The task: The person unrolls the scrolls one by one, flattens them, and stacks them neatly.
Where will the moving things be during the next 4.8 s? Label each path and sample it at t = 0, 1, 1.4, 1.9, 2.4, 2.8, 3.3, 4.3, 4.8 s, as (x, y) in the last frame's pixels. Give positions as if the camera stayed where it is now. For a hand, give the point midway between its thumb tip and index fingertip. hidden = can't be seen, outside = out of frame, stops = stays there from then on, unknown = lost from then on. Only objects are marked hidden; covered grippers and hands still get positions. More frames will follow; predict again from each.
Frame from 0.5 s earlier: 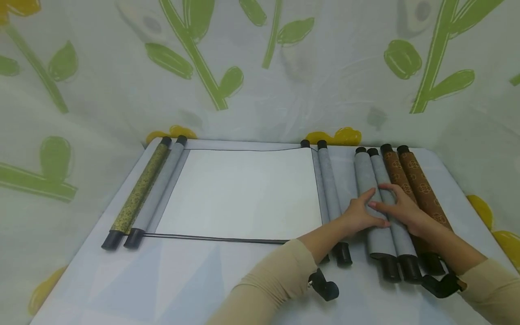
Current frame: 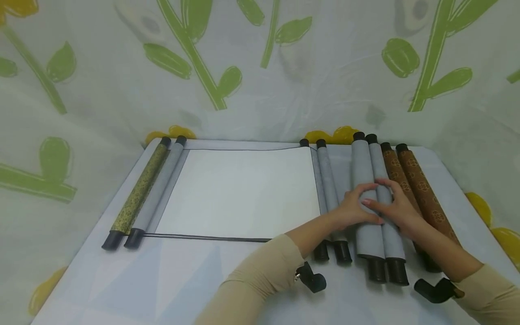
gray scroll with black ends: (375, 199) (349, 192) (332, 189) (313, 188) (302, 187) stops
left hand: (381, 204) (354, 191) (336, 187) (315, 182) (300, 183) (293, 182) (293, 180) (285, 179) (280, 179)
right hand: (372, 188) (346, 177) (328, 174) (308, 172) (302, 171) (305, 173) (307, 173) (305, 173) (314, 174)

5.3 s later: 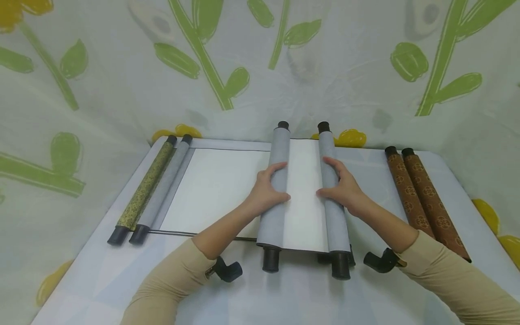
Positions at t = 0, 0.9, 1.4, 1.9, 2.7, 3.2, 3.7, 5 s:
left hand: (285, 180) (277, 179) (268, 179) (271, 180) (265, 181) (260, 182) (257, 181) (251, 180)
right hand: (321, 175) (325, 174) (332, 173) (330, 174) (334, 174) (339, 174) (341, 173) (347, 174)

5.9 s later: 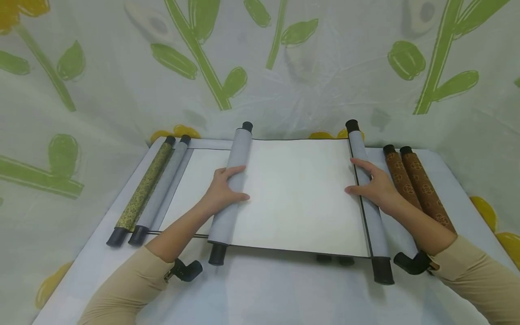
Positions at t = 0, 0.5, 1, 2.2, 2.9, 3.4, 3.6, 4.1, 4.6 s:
left hand: (244, 181) (234, 180) (236, 180) (230, 183) (221, 181) (220, 181) (216, 178) (216, 177) (212, 173)
right hand: (348, 174) (356, 171) (353, 173) (363, 170) (366, 168) (365, 168) (366, 168) stops

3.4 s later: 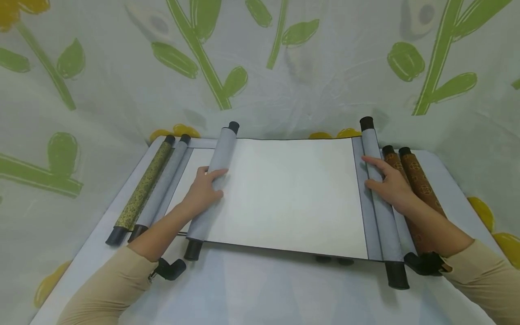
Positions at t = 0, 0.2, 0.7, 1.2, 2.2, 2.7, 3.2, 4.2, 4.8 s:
gray scroll with black ends: (296, 192) (294, 192) (294, 191) (293, 189) (288, 185) (288, 187) (285, 187) (276, 182) (264, 184)
left hand: (220, 181) (217, 178) (216, 177) (213, 172) (204, 167) (206, 170) (197, 166) (188, 162) (180, 165)
right hand: (365, 169) (366, 169) (368, 168) (369, 168) (373, 167) (374, 167) (373, 167) (361, 162) (345, 164)

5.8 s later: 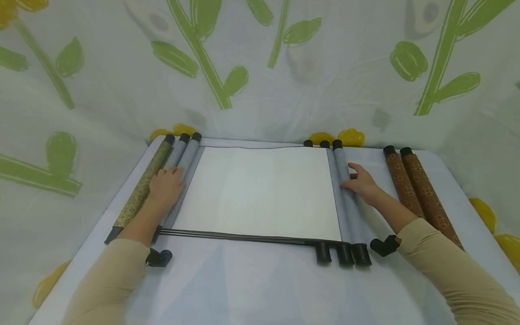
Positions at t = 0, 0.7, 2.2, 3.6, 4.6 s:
left hand: (180, 175) (187, 170) (224, 172) (280, 191) (325, 190)
right hand: (345, 174) (365, 175) (423, 186) (429, 203) (430, 204)

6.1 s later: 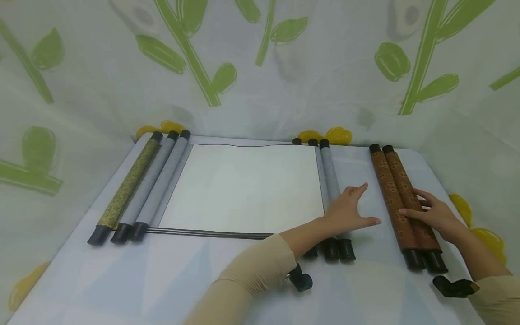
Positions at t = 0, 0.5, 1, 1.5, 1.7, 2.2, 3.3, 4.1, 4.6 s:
brown patterned scroll with black ends: (402, 200) (402, 199) (394, 202) (393, 209) (393, 210) (390, 205) (356, 203) (318, 192) (303, 192)
left hand: (374, 203) (383, 209) (385, 214) (390, 217) (394, 219) (396, 214) (361, 214) (322, 199) (305, 196)

